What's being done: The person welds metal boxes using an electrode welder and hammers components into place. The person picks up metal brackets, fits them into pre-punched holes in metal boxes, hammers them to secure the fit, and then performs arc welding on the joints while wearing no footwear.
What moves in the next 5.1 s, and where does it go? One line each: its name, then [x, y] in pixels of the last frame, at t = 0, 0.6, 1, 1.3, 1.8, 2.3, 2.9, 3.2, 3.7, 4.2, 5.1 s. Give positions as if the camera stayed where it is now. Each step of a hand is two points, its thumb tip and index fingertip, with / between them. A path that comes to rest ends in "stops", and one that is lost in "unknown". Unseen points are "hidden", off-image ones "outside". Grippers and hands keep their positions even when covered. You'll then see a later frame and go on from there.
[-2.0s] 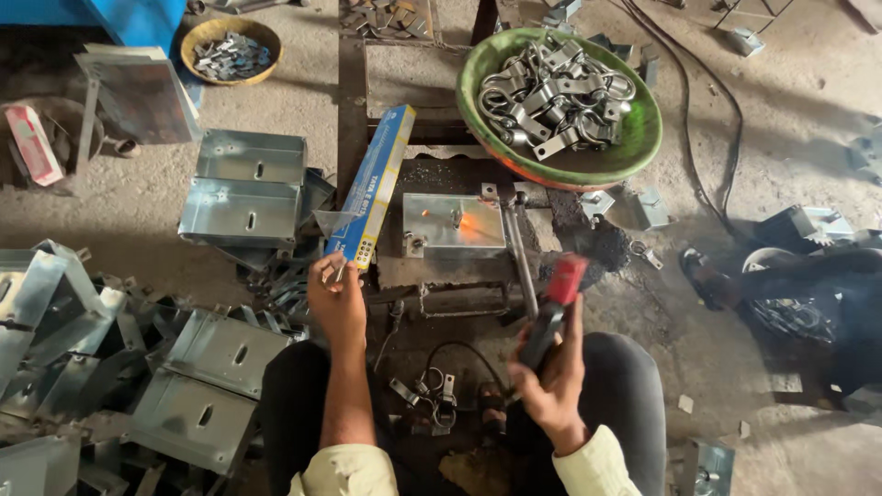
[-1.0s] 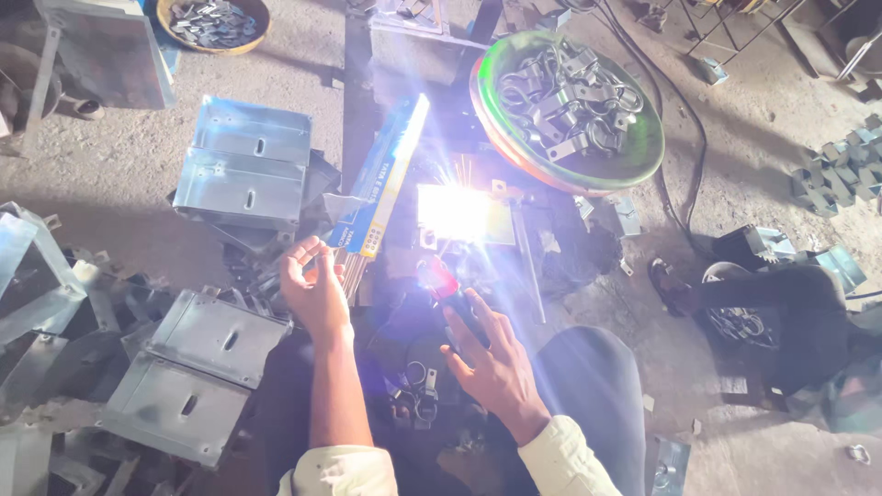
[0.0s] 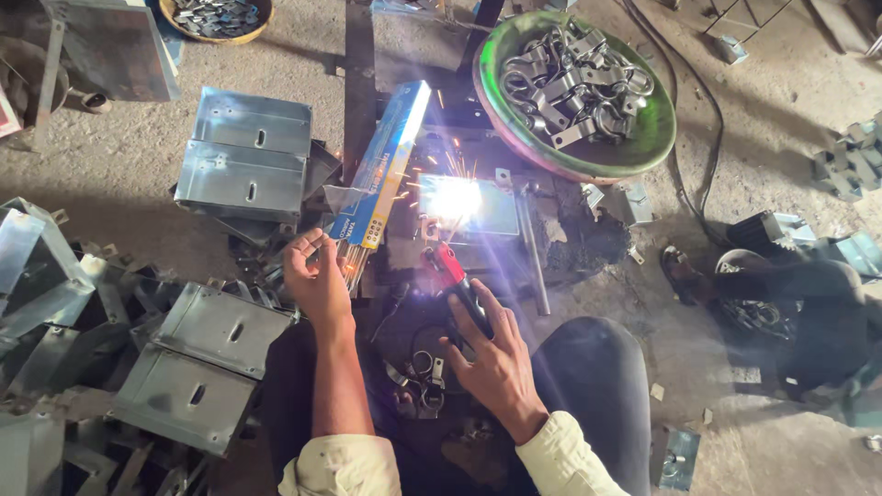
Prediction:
red and black electrode holder: [458, 284] [459, 285] [456, 284] [454, 282] [446, 316] [456, 300] [458, 292] [575, 299] [672, 410] [692, 383] [692, 383]
galvanized metal box: [469, 209] [469, 209] [469, 209] [469, 209] [469, 209] [469, 209] [469, 209] [469, 209] [469, 209] [475, 187] [683, 312]
left hand: [330, 240]/[319, 235] [324, 240]/[317, 235] [325, 239]/[315, 235] [325, 238]/[316, 235] [321, 244]/[310, 238] [322, 243]/[310, 238] [323, 241]/[315, 236] [343, 236]/[335, 224] [415, 248]/[402, 173] [451, 241]/[412, 167] [724, 364]/[705, 366]
right hand: [446, 343]/[453, 297] [449, 341]/[452, 298] [446, 343]/[447, 297] [444, 342]/[443, 296] [450, 358]/[442, 331] [455, 348]/[450, 311] [451, 343]/[448, 308] [525, 337]/[556, 313] [681, 409]/[650, 400] [687, 383]/[678, 369] [661, 381]/[667, 379]

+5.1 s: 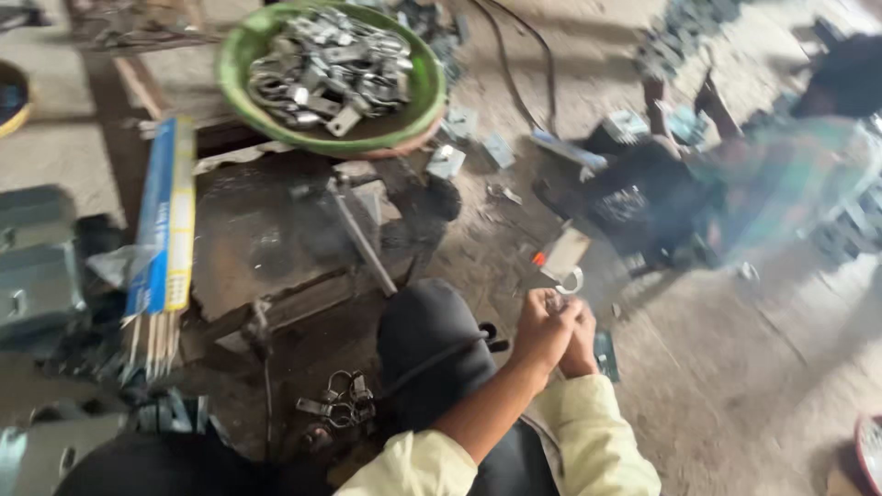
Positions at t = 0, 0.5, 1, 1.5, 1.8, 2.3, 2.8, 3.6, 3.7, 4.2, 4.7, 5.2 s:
galvanized metal box: [562, 256] [591, 308] stops
galvanized metal box: hidden hidden outside outside outside outside outside [310, 311] [316, 311] [298, 319] [300, 326] [300, 326]
metal bracket with ring: hidden hidden hidden hidden hidden hidden hidden hidden hidden [366, 146] [300, 329] [294, 330]
left hand: [577, 306]/[569, 312] [373, 350]/[365, 328] outside outside outside outside outside [342, 370]/[348, 351] [346, 366]/[346, 356] [352, 360]/[341, 350] [260, 334]/[266, 310] [285, 325]/[277, 329]
right hand: [559, 334]/[565, 328] [578, 484]/[573, 484] [580, 278]/[579, 273] [333, 436]/[317, 415] [341, 421]/[320, 393] [347, 412]/[330, 386] [333, 406]/[322, 379] [350, 149]/[360, 126] [350, 149]/[371, 125] [355, 150]/[375, 137] [330, 339]/[313, 315] [308, 326]/[302, 282]

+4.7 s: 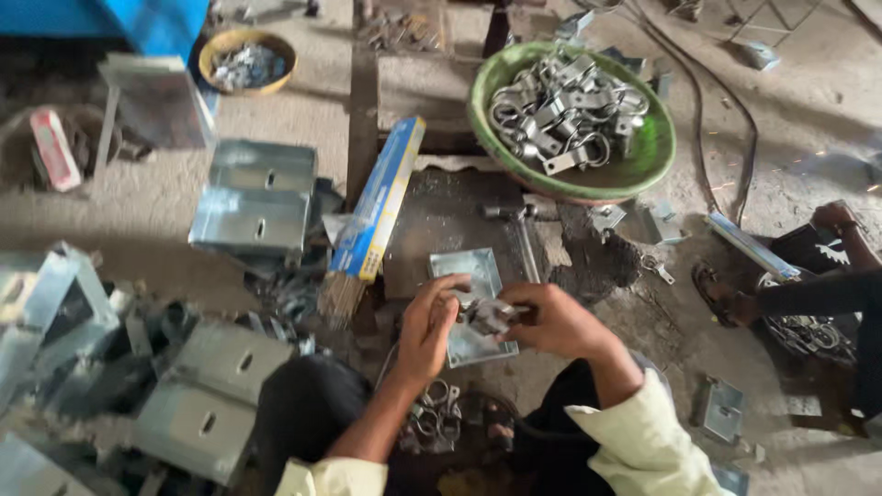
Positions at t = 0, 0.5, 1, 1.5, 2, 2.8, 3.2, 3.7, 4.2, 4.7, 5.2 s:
galvanized metal box: [471, 303] [471, 303] [471, 303] [468, 300] [468, 302] [468, 293] [466, 293] [466, 296] [466, 296] [465, 297] [450, 228]
metal bracket with ring: [485, 313] [467, 309] [477, 312] [477, 311] [468, 311] [475, 297] [474, 297] [472, 295] [463, 303] [462, 306] hidden
steel-handled hammer: [526, 248] [526, 248] [526, 248] [526, 248] [527, 265] [748, 374] [580, 342] [787, 455] [525, 329] [558, 326] [547, 337]
left hand: [458, 302]/[465, 283] [464, 302]/[453, 302] [491, 318]/[481, 307] [486, 355]/[486, 335] [480, 368]/[477, 336] [493, 354]/[485, 323] [491, 356]/[483, 326] [493, 358]/[482, 323] [493, 356]/[478, 337] [498, 357]/[471, 340] [470, 177]/[447, 197]
right hand: [503, 332]/[495, 304] [482, 311]/[487, 269] [479, 313]/[476, 286] [524, 277]/[531, 263] [519, 302]/[523, 295] [595, 431]/[618, 387] [525, 390]/[527, 351] [652, 438]/[637, 416] [533, 382]/[544, 335] [546, 376]/[564, 341] [534, 382]/[556, 348]

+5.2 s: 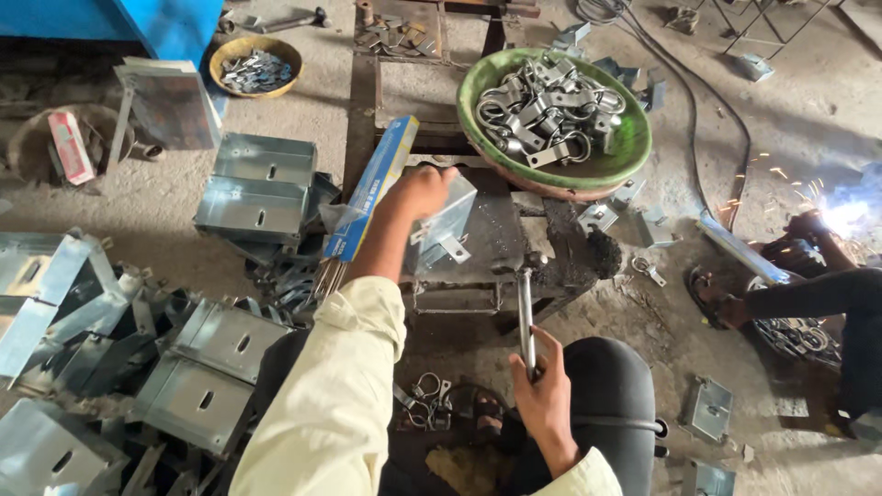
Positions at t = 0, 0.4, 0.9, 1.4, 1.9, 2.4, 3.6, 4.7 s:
red and black electrode holder: [661, 437] [661, 437] [661, 437] [661, 437] [658, 443] [656, 448] [544, 298] [522, 298]
galvanized metal box: [441, 218] [442, 219] [444, 217] [444, 217] [421, 203] [442, 229] [440, 233] [451, 232]
steel-handled hammer: [526, 314] [521, 281] [485, 275] [514, 264] [520, 244] stops
left hand: [458, 167]/[438, 188] [455, 166]/[435, 191] [459, 165]/[440, 187] [457, 169]/[438, 189] [382, 195]/[403, 198] [431, 239]/[420, 226] [441, 216]/[437, 210] [444, 215]/[445, 211]
right hand: [515, 358]/[536, 326] [512, 341]/[530, 324] [494, 322]/[504, 301] [507, 300]/[519, 286] [643, 344]/[639, 343] [646, 426]/[634, 436] [505, 323]/[545, 293] [483, 325]/[518, 295]

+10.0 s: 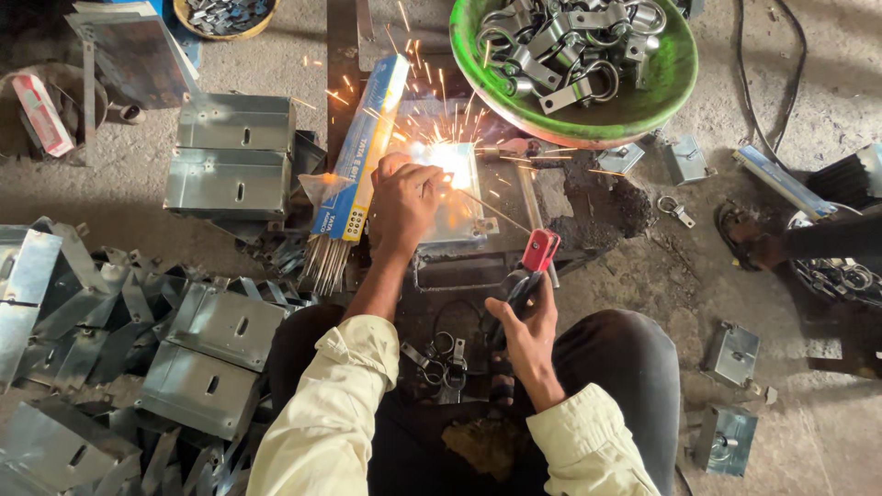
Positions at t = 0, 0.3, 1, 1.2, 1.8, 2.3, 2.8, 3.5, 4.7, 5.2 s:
red and black electrode holder: [529, 271] [643, 285] [732, 456] stops
galvanized metal box: [444, 194] [442, 199] [452, 184] [452, 184] [450, 181] [436, 228] [480, 279] [457, 269] [494, 279] [466, 261]
metal bracket with ring: hidden hidden hidden hidden hidden [450, 218] [487, 274] [454, 283] [506, 273] [468, 269]
left hand: [433, 181]/[439, 171] [438, 181]/[439, 173] [486, 232]/[409, 208] [494, 235]/[411, 214] [480, 231]/[405, 209] [364, 278]/[442, 260] [402, 321]/[479, 302] [397, 320]/[483, 308] [415, 310]/[496, 307] [410, 303]/[476, 288]
right hand: [492, 304]/[520, 269] [626, 302]/[629, 272] [711, 402]/[718, 401] [739, 347]/[739, 331] [536, 284]/[537, 270] [514, 287]/[549, 246] [496, 241]/[598, 174] [729, 394]/[768, 395] [537, 251]/[559, 222] [478, 310]/[482, 289]

